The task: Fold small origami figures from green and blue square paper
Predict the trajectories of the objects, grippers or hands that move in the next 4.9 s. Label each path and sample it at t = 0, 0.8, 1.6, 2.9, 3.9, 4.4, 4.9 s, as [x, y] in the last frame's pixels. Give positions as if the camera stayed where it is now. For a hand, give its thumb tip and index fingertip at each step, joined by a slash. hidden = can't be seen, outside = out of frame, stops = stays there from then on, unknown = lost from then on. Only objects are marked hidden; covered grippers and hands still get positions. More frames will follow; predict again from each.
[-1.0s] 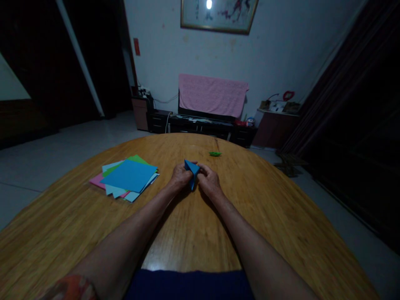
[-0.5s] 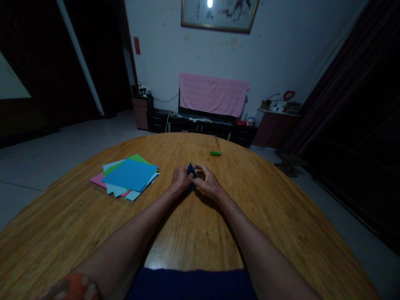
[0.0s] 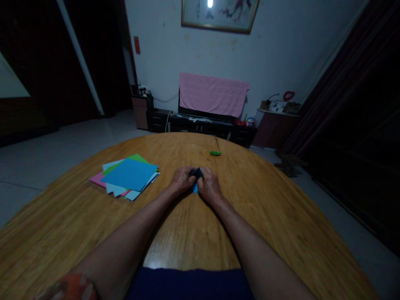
folded blue origami paper: [196, 178] [197, 184] [197, 185] [200, 181] [202, 174] stops
left hand: [193, 177]/[196, 176] [189, 181]/[194, 180] [186, 182]/[194, 186] [197, 180]/[199, 174] [200, 169]/[198, 166] [200, 166]/[198, 164] [199, 166]/[198, 166]
right hand: [202, 179]/[195, 171] [205, 184]/[196, 179] [203, 181]/[197, 187] [202, 172]/[200, 173] [210, 167]/[208, 170] stops

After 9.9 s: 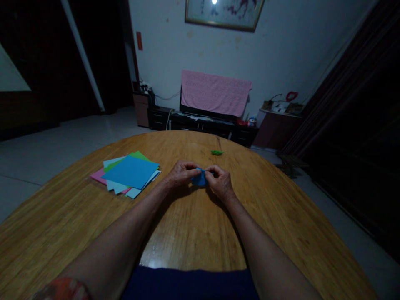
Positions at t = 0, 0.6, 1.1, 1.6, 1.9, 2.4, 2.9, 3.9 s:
left hand: [204, 172]/[202, 170] [202, 171]/[201, 171] [201, 171]/[201, 171] [202, 172]/[200, 171] [200, 171]/[199, 173] [200, 168]/[198, 165] stops

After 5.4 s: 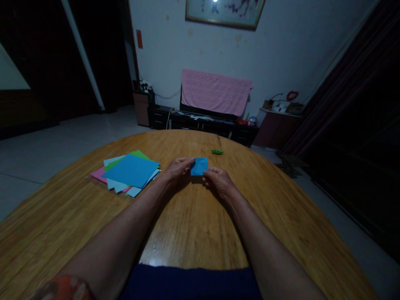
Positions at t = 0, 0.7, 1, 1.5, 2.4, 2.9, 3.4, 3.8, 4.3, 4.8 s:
folded blue origami paper: [200, 167] [204, 162] [200, 166] [196, 170] [194, 176] [196, 181] [204, 175] [202, 180] stops
right hand: [203, 173]/[205, 174] [205, 170]/[206, 171] [201, 174]/[202, 174] [198, 177]/[199, 178] [201, 171]/[201, 179] [200, 173]/[201, 177] [210, 171]/[209, 174] [209, 177]/[210, 183] [208, 181]/[203, 178] [209, 190]/[204, 190]

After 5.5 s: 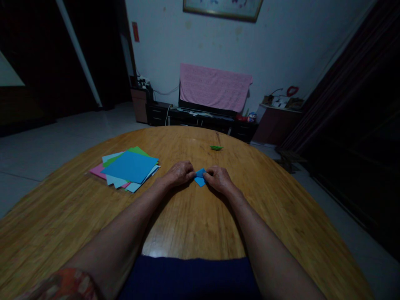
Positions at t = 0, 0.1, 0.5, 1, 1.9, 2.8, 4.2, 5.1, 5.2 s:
folded blue origami paper: [200, 177] [200, 177] [200, 177] [201, 176] [200, 169] [200, 170] [203, 168] stops
left hand: [195, 173]/[192, 176] [195, 172]/[192, 176] [196, 171]/[193, 175] [196, 171]/[194, 174] [200, 168]/[200, 162] [196, 167]/[191, 172] [199, 168]/[198, 166] [200, 165]/[199, 166] [200, 165]/[199, 166]
right hand: [205, 173]/[205, 179] [205, 173]/[205, 179] [204, 172]/[205, 173] [205, 172]/[205, 172] [204, 166]/[204, 161] [205, 166]/[204, 167] [207, 162]/[207, 162] stops

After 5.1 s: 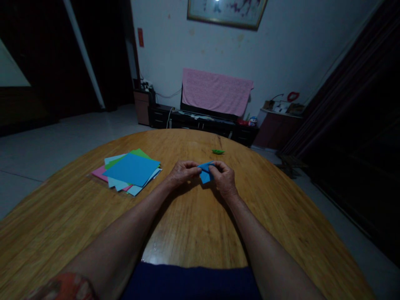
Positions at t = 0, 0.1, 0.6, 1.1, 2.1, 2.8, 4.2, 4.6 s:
folded blue origami paper: [206, 172] [206, 173] [207, 178] [203, 175] [196, 175] [198, 181] stops
left hand: [202, 170]/[201, 170] [202, 169]/[201, 170] [199, 175]/[198, 181] [198, 169]/[193, 173] [200, 167]/[199, 168] [201, 172]/[201, 174] stops
right hand: [210, 166]/[210, 166] [210, 166]/[211, 166] [210, 171]/[210, 171] [206, 171]/[206, 163] [200, 172]/[201, 171] stops

